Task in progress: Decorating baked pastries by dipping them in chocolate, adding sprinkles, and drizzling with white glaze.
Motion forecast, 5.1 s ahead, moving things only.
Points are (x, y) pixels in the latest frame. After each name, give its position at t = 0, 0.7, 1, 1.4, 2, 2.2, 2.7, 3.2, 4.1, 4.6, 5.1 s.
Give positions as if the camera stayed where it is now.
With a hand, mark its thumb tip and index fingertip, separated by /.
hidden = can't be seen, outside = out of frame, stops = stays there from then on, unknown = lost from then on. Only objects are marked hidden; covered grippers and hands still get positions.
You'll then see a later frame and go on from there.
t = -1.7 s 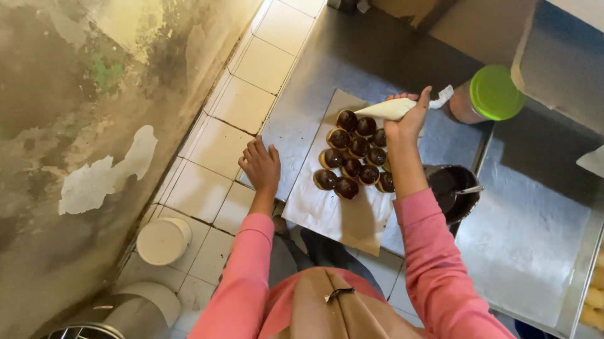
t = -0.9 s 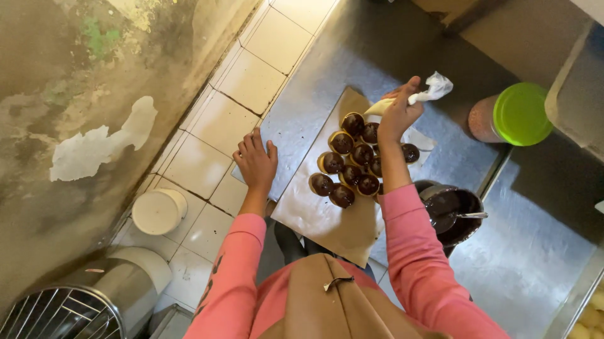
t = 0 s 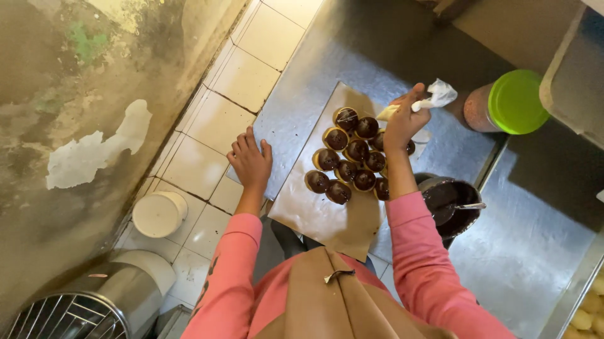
piping bag of white glaze: (412, 106) (389, 110) (401, 112) (406, 116) (435, 120) (429, 126) (441, 132) (432, 132) (374, 115) (384, 120) (391, 129)
right hand: (414, 89)/(399, 101) (394, 91)/(380, 109) (409, 91)/(393, 111) (416, 96)/(399, 116) (441, 100)/(422, 122) (435, 107)/(420, 120) (447, 113)/(432, 126) (478, 113)/(450, 123) (370, 96)/(360, 109) (385, 102)/(372, 116) (400, 107)/(385, 124)

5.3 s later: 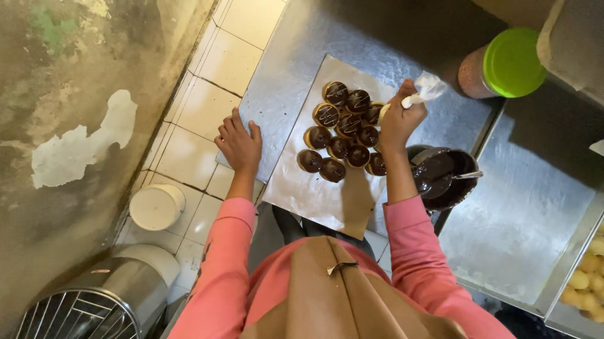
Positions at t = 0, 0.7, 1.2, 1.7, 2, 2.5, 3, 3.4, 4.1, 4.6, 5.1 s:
piping bag of white glaze: (403, 104) (431, 112) (434, 122) (429, 124) (357, 117) (350, 111) (362, 118) (364, 122) (381, 137) (389, 152) (408, 162)
right hand: (408, 82)/(391, 104) (436, 90)/(416, 110) (446, 99)/(426, 118) (473, 100)/(443, 113) (384, 86)/(363, 106) (344, 90)/(333, 106) (357, 98)/(346, 117) (360, 105)/(350, 114) (377, 119)/(366, 134) (389, 132)/(377, 148) (411, 139)/(397, 157)

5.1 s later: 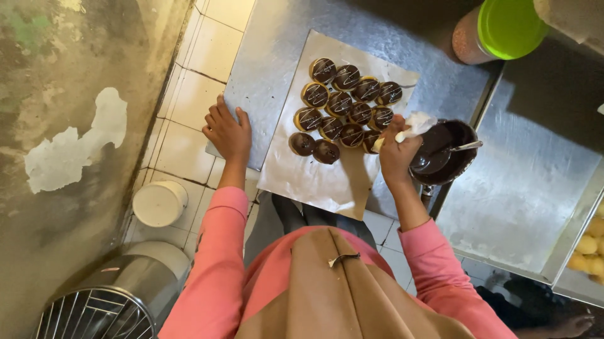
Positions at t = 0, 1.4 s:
piping bag of white glaze: (399, 137) (321, 126)
right hand: (400, 114)/(388, 133) (316, 106)/(309, 121)

